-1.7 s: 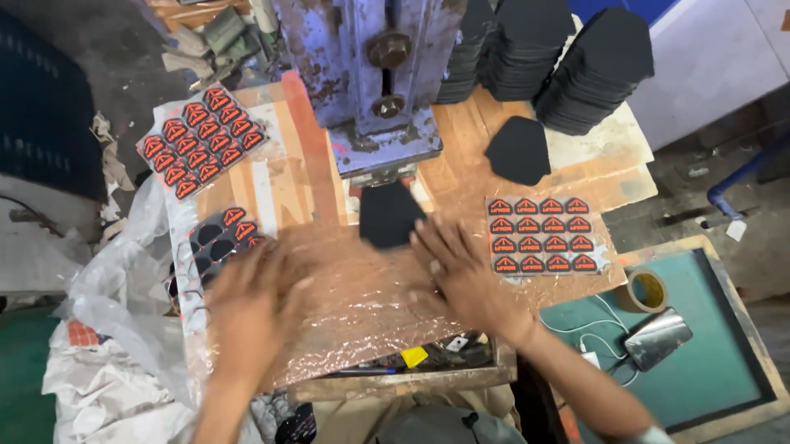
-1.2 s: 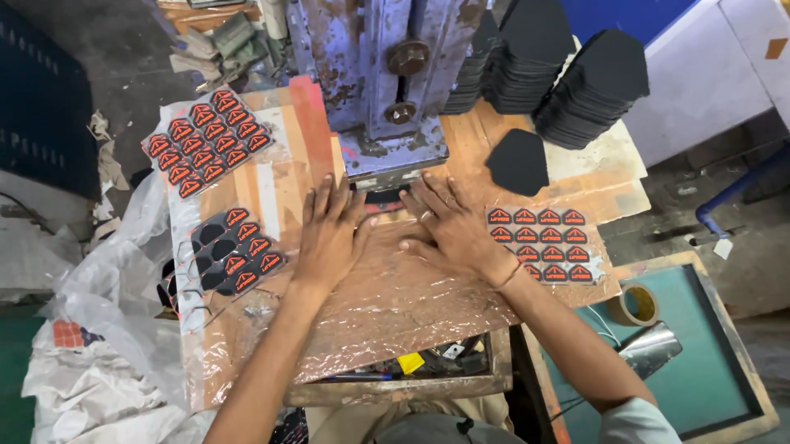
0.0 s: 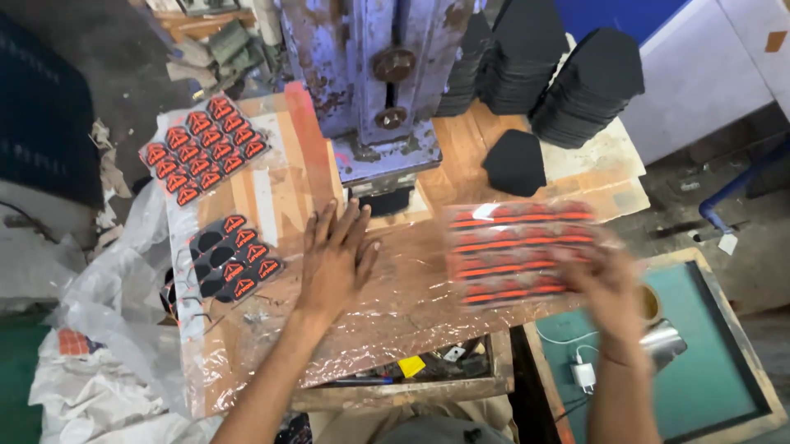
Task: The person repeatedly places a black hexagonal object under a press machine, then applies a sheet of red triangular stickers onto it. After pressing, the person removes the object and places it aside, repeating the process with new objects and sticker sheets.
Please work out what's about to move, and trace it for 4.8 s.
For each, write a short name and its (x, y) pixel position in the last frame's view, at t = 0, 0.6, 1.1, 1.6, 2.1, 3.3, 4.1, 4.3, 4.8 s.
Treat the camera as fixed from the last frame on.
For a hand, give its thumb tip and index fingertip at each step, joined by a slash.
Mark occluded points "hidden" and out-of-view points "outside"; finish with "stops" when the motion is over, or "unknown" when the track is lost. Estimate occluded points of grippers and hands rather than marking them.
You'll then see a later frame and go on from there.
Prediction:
full sheet of red stickers: (521, 253) (428, 208) (431, 211) (429, 212) (427, 210) (427, 210) (438, 206) (401, 226) (305, 322)
partly used sheet of red stickers: (230, 263) (230, 263) (230, 263) (230, 263) (238, 325) (497, 230) (523, 243) (534, 249) (535, 247)
black hexagonal piece: (227, 268) (227, 268) (227, 268) (227, 268) (214, 326) (280, 278) hidden hidden hidden
black hexagonal piece: (386, 200) (377, 202) (379, 204) (378, 202) (378, 202) (378, 202) (385, 195) (335, 194) (237, 291)
black hexagonal piece: (515, 163) (515, 163) (515, 163) (515, 163) (515, 163) (515, 163) (515, 163) (515, 163) (518, 143)
left hand: (376, 244)/(365, 206) (387, 254)/(367, 208) (389, 256)/(374, 210) (368, 256)/(345, 209) (243, 324)/(203, 310) (329, 297)/(329, 276) (398, 196)/(386, 165) (362, 219)/(338, 179) (245, 304)/(225, 285)
right hand: (557, 256)/(565, 232) (451, 203)/(457, 186) (454, 204)/(460, 190) (460, 216)/(464, 197) (439, 299)/(431, 280) (525, 259)/(528, 238) (553, 249)/(559, 226) (567, 247)/(580, 220) (537, 181)/(542, 183)

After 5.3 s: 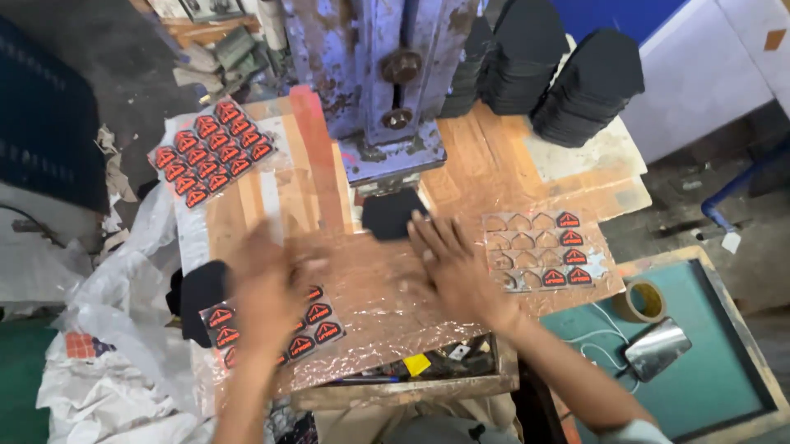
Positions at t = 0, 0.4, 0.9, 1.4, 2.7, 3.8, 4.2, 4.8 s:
full sheet of red stickers: (272, 331) (272, 331) (272, 331) (272, 331) (272, 331) (252, 368) (382, 291) (490, 258)
partly used sheet of red stickers: (537, 250) (537, 250) (539, 242) (498, 265) (375, 187) (369, 192) stops
black hexagonal piece: (212, 301) (212, 301) (212, 301) (212, 301) (212, 301) (170, 358) (325, 267) (300, 277)
left hand: (313, 266)/(267, 227) (382, 245)/(368, 206) (378, 243)/(366, 208) (378, 249)/(371, 213) (388, 244)/(366, 203) (199, 362)/(163, 356) (344, 290)/(316, 252) (305, 302)/(249, 254)
right hand: (405, 286)/(415, 228) (406, 244)/(407, 200) (497, 249)/(523, 215) (502, 258)/(492, 243) (421, 191)/(423, 188) (456, 288)/(450, 259) (407, 275)/(408, 265) (527, 255)/(528, 257)

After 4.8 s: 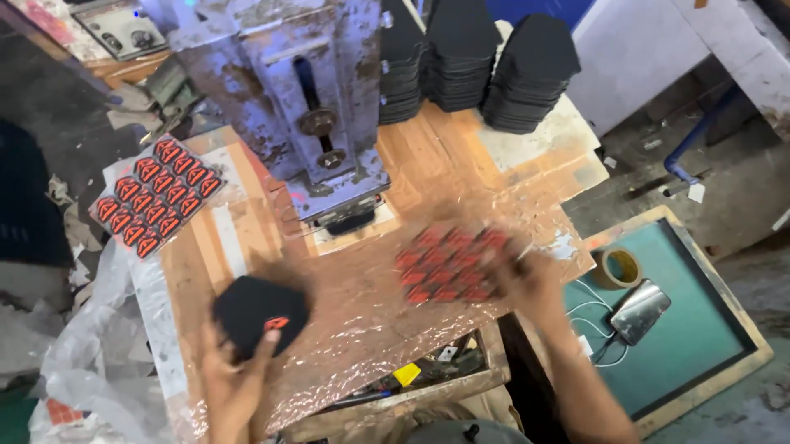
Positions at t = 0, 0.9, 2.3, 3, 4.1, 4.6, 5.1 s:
full sheet of red stickers: (454, 265) (513, 239) (502, 241) (508, 242) (535, 270) (541, 264) (532, 273)
left hand: (272, 337)/(207, 296) (334, 242)/(341, 221) unknown
right hand: (488, 259)/(491, 260) (541, 216)/(550, 196) (512, 232)/(528, 206) (517, 235)/(531, 209) (470, 292)/(475, 257) (481, 290)/(484, 255) (547, 99)/(555, 79)

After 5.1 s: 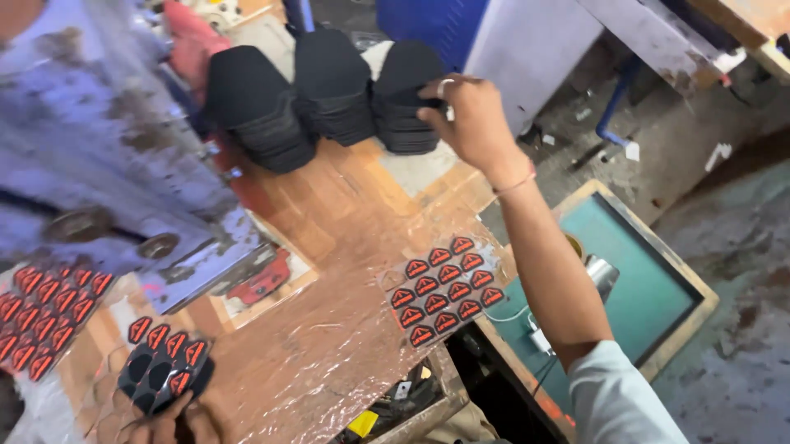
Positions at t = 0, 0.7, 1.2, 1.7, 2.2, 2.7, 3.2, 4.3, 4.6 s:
full sheet of red stickers: (444, 292) (444, 292) (444, 292) (444, 292) (530, 264) (306, 269) (309, 260) (315, 248) (315, 248)
partly used sheet of red stickers: hidden (122, 390) (122, 390) (122, 390) (122, 390) (122, 390) (122, 390) outside (245, 384)
black hexagonal piece: hidden (138, 394) (138, 394) (138, 394) (138, 394) (138, 394) (138, 394) outside (272, 370)
black hexagonal piece: (409, 74) (278, 272) (278, 274) (277, 274) (275, 278) (275, 271) (269, 278) stops
right hand: (426, 109)/(426, 88) (318, 324)/(305, 269) (310, 302)/(299, 260) (316, 303)/(300, 256) (549, 245)/(555, 243) (344, 245)/(338, 225) (335, 233)/(334, 214) (384, 304)/(375, 279) (300, 341)/(288, 319)

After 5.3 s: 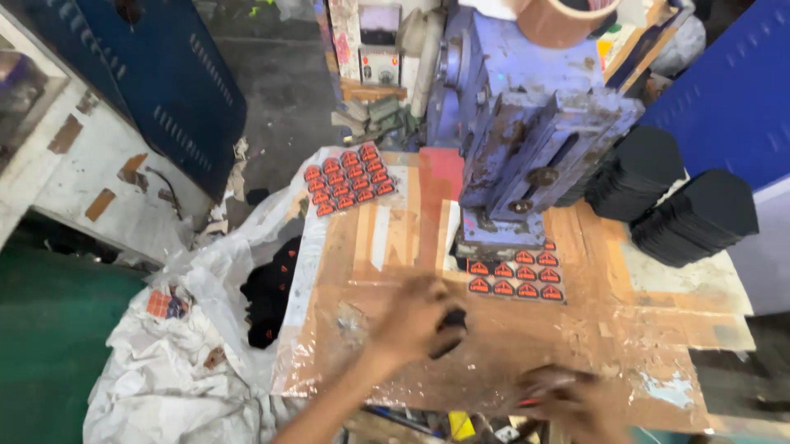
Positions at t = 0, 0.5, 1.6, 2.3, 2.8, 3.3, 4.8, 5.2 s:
full sheet of red stickers: (515, 271) (515, 271) (419, 329) (352, 299) stops
partly used sheet of red stickers: (543, 395) (591, 342) (628, 345) (628, 345) (628, 345) (628, 345) (456, 284) (455, 284)
black hexagonal piece: (447, 331) (280, 284) hidden hidden hidden hidden hidden hidden
black hexagonal piece: (475, 263) (475, 263) (378, 294) (315, 280) stops
black hexagonal piece: hidden hidden (714, 204) (495, 282) (486, 264) (483, 266) stops
left hand: (466, 336)/(460, 315) (305, 290)/(289, 267) (385, 312)/(378, 314) (399, 288)/(373, 257) (471, 299)/(463, 263) (469, 302)/(462, 267) (458, 311)/(463, 272) (458, 304)/(465, 269)
right hand: (554, 400)/(534, 387) (633, 352)/(641, 337) (718, 228)/(723, 215) (486, 361)/(502, 310) (495, 314)/(505, 267) (494, 310)/(502, 272) (496, 297)/(500, 269) (489, 298)/(496, 275)

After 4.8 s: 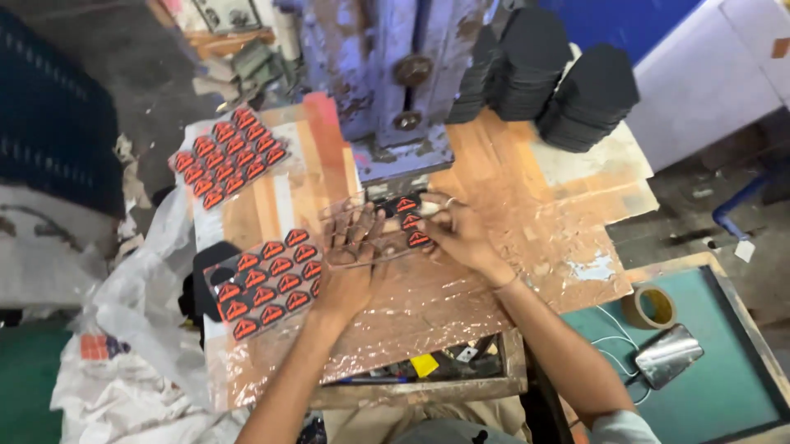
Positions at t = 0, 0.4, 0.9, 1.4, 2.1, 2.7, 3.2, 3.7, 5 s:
full sheet of red stickers: (265, 284) (265, 284) (265, 284) (274, 279) (378, 269) (465, 272) (536, 235) (573, 230) (559, 244)
partly used sheet of red stickers: (377, 229) (372, 231) (375, 228) (362, 229) (362, 229) (362, 229) (362, 229) (382, 222) (228, 317)
black hexagonal piece: (220, 276) (220, 276) (220, 276) (217, 274) (334, 258) (334, 274) (143, 325) hidden hidden
black hexagonal piece: (393, 206) (390, 208) (395, 205) (393, 206) (393, 206) (393, 206) (393, 206) (395, 193) (240, 268)
left hand: (387, 256)/(381, 215) (384, 249)/(381, 212) (384, 251)/(383, 214) (245, 287)/(193, 268) (355, 276)/(335, 244) (350, 297)/(303, 238) (175, 313)/(103, 315) (402, 196)/(383, 159) (373, 249)/(348, 206)
right hand: (422, 229)/(420, 201) (414, 233)/(417, 208) (416, 233)/(418, 206) (472, 275)/(467, 259) (416, 265)/(422, 263) (506, 265)/(508, 255) (563, 231)/(578, 228) (601, 221)/(628, 199) (415, 275)/(416, 223)

